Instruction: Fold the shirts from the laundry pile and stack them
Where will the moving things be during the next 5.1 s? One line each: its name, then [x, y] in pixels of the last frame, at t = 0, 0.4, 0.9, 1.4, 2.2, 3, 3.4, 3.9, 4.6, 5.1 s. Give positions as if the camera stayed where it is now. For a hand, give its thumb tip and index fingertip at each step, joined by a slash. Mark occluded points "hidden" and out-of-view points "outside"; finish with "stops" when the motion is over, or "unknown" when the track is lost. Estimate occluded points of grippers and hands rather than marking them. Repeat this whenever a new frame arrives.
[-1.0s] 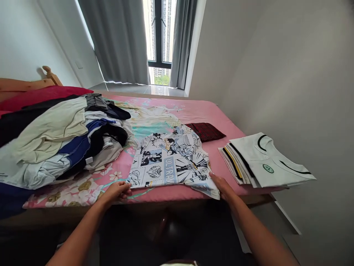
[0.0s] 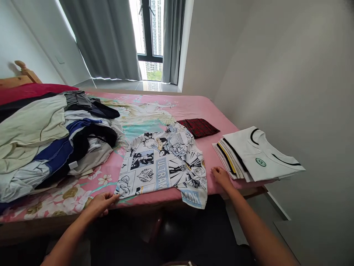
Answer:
white comic-print T-shirt: [165, 161] [165, 163] [164, 164] [163, 166] [161, 164] [159, 164] [156, 155] [154, 157] stops
right hand: [211, 168]/[211, 172] [202, 153]/[203, 156] [181, 163]/[182, 157] [177, 163]/[179, 159] [149, 149]/[149, 150] [142, 136]/[142, 136] [131, 140]/[132, 137] [122, 147]/[126, 142] [132, 158]/[139, 150] [177, 156]/[179, 150]

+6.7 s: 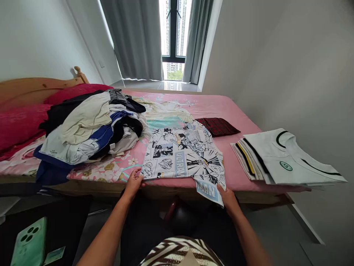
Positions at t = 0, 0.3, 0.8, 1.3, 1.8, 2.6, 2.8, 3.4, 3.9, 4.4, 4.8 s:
white comic-print T-shirt: [184, 155] [184, 162] [184, 160] [181, 146] [182, 148] [183, 157] [182, 157] [184, 158] [184, 158] [183, 158] [180, 156]
left hand: [145, 174]/[142, 168] [143, 186]/[144, 182] [142, 185]/[143, 182] unknown
right hand: [217, 184]/[214, 186] [220, 198]/[217, 200] [222, 196]/[217, 200] [221, 143]/[219, 147] [217, 161]/[219, 163] [222, 174]/[225, 176] [222, 173]/[224, 175] [223, 174]/[224, 176] [225, 173]/[227, 175] [206, 174]/[206, 168] [203, 165]/[202, 163]

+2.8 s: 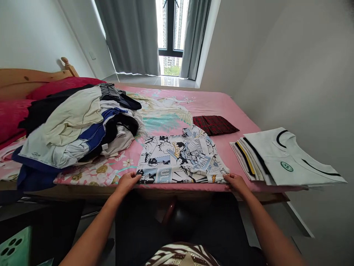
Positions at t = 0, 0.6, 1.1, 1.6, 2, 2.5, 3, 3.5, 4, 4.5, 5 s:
left hand: [143, 174]/[139, 179] [141, 174]/[138, 179] [142, 172]/[139, 173] [163, 180]/[166, 173] [193, 173]/[194, 162] [199, 170]/[203, 167] [197, 162]/[196, 156] [191, 156]/[188, 155] [186, 153]/[189, 153] [201, 172]/[201, 161] [198, 171]/[196, 158]
right hand: [223, 175]/[225, 177] [223, 175]/[224, 177] [225, 174]/[228, 176] [206, 176]/[206, 169] [203, 167]/[202, 164] [211, 172]/[207, 169] [213, 172]/[212, 166] [225, 168]/[225, 170] [225, 168]/[226, 169] [210, 168]/[209, 161] [216, 167]/[216, 162]

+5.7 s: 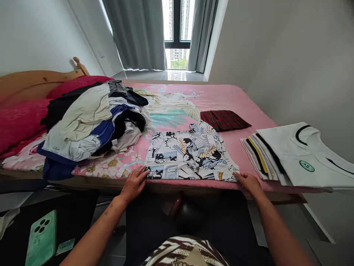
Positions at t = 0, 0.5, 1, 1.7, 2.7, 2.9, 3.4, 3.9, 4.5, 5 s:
white comic-print T-shirt: [189, 156] [190, 157] [187, 155] [187, 155] [187, 155] [187, 155] [187, 155] [187, 155] [184, 155] [184, 151]
left hand: [144, 179]/[150, 171] [145, 180]/[152, 172] [163, 176]/[161, 163] [167, 176]/[169, 164] [144, 182]/[154, 173] [164, 176]/[172, 169] [170, 159]/[171, 151] [157, 137]/[155, 133] [158, 138]/[156, 133] [155, 136]/[157, 136]
right hand: [234, 173]/[238, 181] [236, 172]/[238, 171] [211, 171]/[209, 165] [224, 165]/[221, 159] [235, 185]/[227, 176] [214, 173]/[207, 166] [199, 154]/[199, 147] [204, 135]/[205, 132] [203, 128]/[202, 127] [211, 124]/[209, 123]

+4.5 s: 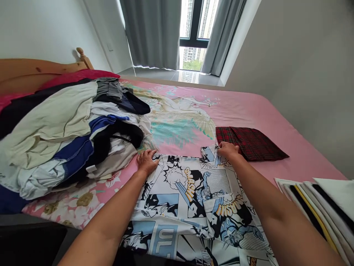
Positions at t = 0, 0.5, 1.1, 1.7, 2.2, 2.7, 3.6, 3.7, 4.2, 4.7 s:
white comic-print T-shirt: [192, 202] [196, 210] [196, 229] [195, 217] [195, 217] [196, 216] [199, 223] [200, 224] [198, 230] [197, 231]
left hand: [158, 160]/[156, 151] [153, 159]/[156, 157] [144, 199]/[150, 196] [138, 218]/[144, 209] [139, 214]/[141, 208] [145, 208]/[148, 197] [199, 204]/[197, 197] [193, 198]/[190, 192] [143, 185]/[145, 176] [140, 183]/[139, 185]
right hand: [221, 152]/[220, 149] [240, 158]/[235, 153] [248, 225]/[240, 214] [250, 236]/[238, 222] [249, 234]/[240, 222] [248, 234]/[239, 223] [247, 232]/[241, 223] stops

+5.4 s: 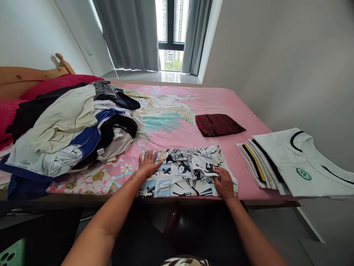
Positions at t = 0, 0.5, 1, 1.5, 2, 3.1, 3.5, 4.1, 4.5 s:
left hand: [162, 161]/[157, 152] [193, 174]/[191, 158] [195, 169]/[199, 160] [195, 168]/[195, 167] [209, 166]/[206, 155] [211, 155]/[213, 151] [215, 156]/[217, 151] [220, 169]/[222, 162] [200, 156]/[199, 149]
right hand: [216, 176]/[213, 171] [218, 170]/[215, 166] [220, 169]/[217, 164] [227, 179]/[220, 176] [219, 158]/[219, 158] [203, 164]/[198, 157] [201, 164]/[196, 156] [221, 153]/[218, 146] [204, 150]/[204, 145]

